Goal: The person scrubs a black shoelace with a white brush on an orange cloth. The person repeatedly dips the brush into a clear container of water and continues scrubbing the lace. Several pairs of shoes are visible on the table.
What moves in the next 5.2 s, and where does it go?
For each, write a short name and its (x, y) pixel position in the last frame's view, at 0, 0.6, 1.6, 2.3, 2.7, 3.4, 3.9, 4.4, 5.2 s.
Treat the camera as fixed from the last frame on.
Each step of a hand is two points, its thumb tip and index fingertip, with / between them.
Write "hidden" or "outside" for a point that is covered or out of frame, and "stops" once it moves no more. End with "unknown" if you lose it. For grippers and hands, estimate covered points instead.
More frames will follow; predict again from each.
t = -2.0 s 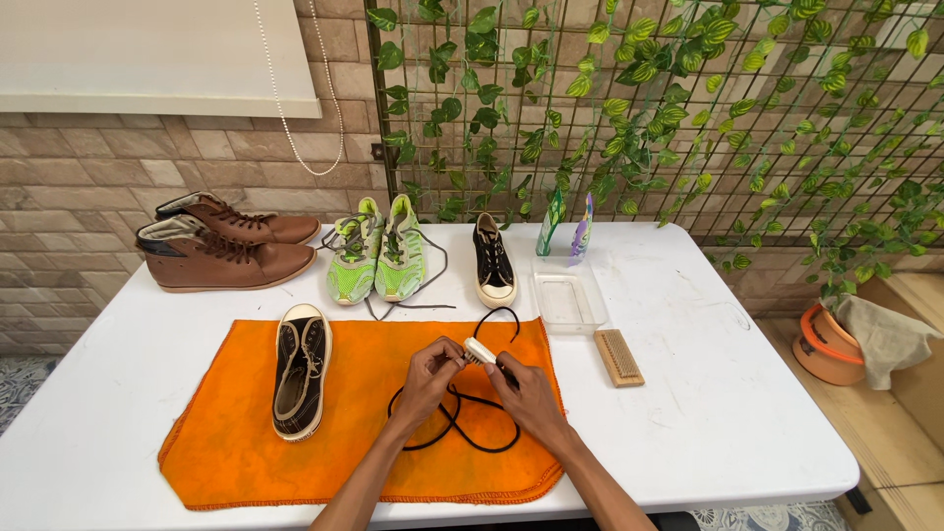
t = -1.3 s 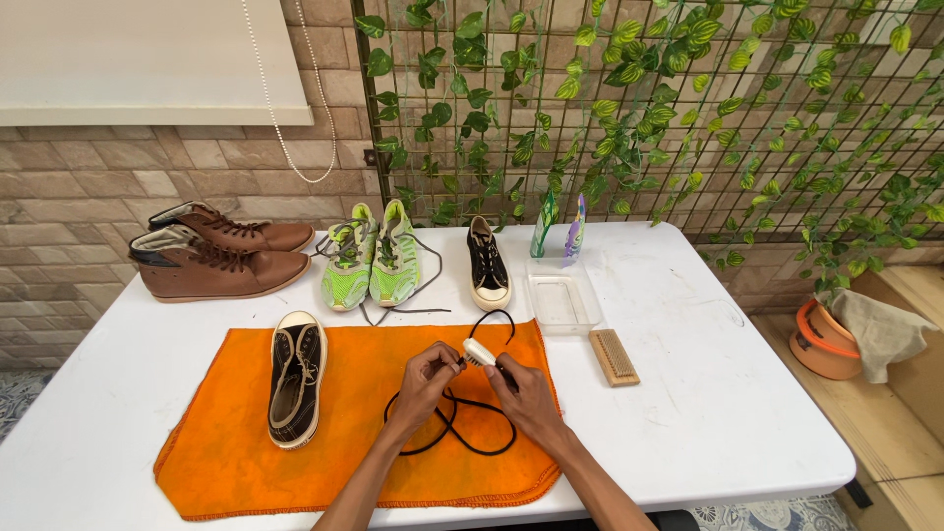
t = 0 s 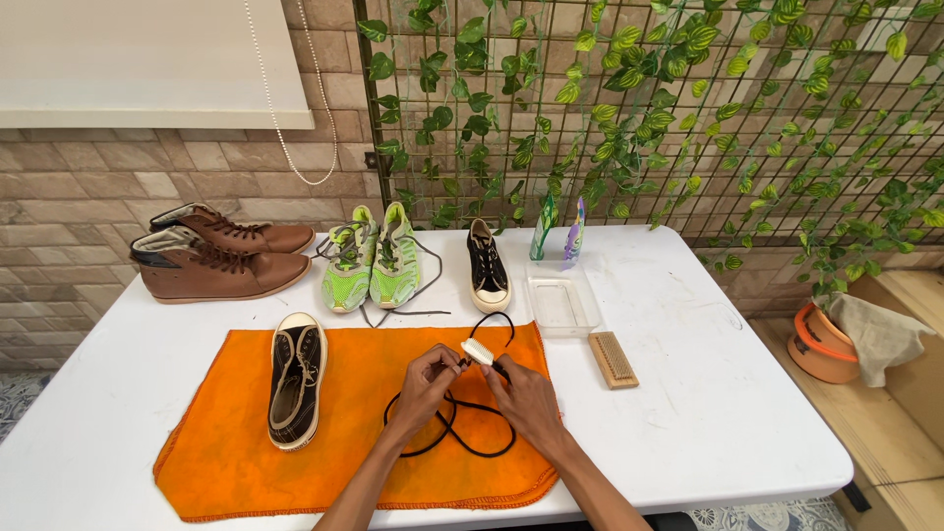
white brush with black handle: (487, 358) (486, 364) (492, 355) (508, 341) (526, 309) (565, 300) (561, 299) (530, 350) (495, 346)
left hand: (459, 364)/(456, 374) (459, 366)/(457, 375) (459, 366)/(457, 376) (488, 388)/(479, 399) (480, 385)/(477, 396) (468, 366)/(466, 378) (466, 365)/(466, 375) (441, 348)/(444, 361) (458, 358)/(458, 370)
right hand: (485, 371)/(496, 378) (486, 374)/(495, 382) (492, 362)/(499, 379) (489, 360)/(496, 367) (503, 321)/(509, 332) (567, 310)/(571, 302) (566, 311)/(570, 301) (536, 356)/(535, 352) (504, 359)/(499, 348)

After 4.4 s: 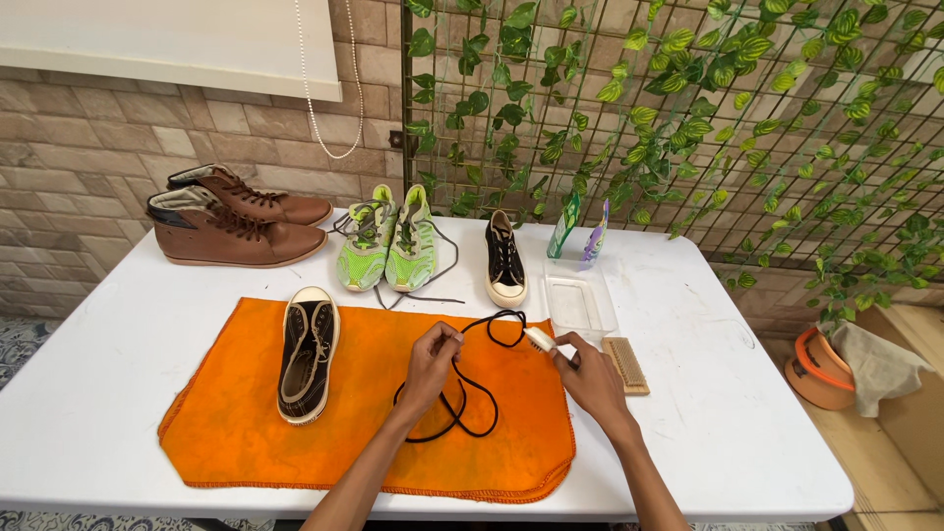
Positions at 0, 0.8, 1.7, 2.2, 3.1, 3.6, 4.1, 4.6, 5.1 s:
white brush with black handle: (549, 347) (516, 338) (531, 336) (520, 341) (510, 334) (517, 332) (494, 343) (500, 341) (506, 338)
left hand: (461, 336)/(463, 349) (478, 347)/(476, 359) (473, 348)/(465, 360) (472, 354)/(468, 362) (481, 366)/(470, 376) (489, 356)/(489, 362) (472, 342)/(467, 353) stops
right hand: (555, 352)/(553, 348) (524, 353)/(519, 341) (534, 351)/(530, 341) (522, 354)/(518, 345) (504, 349)/(503, 355) (512, 342)/(511, 348) (501, 354)/(500, 343) (503, 355)/(506, 341) (508, 353)/(511, 340)

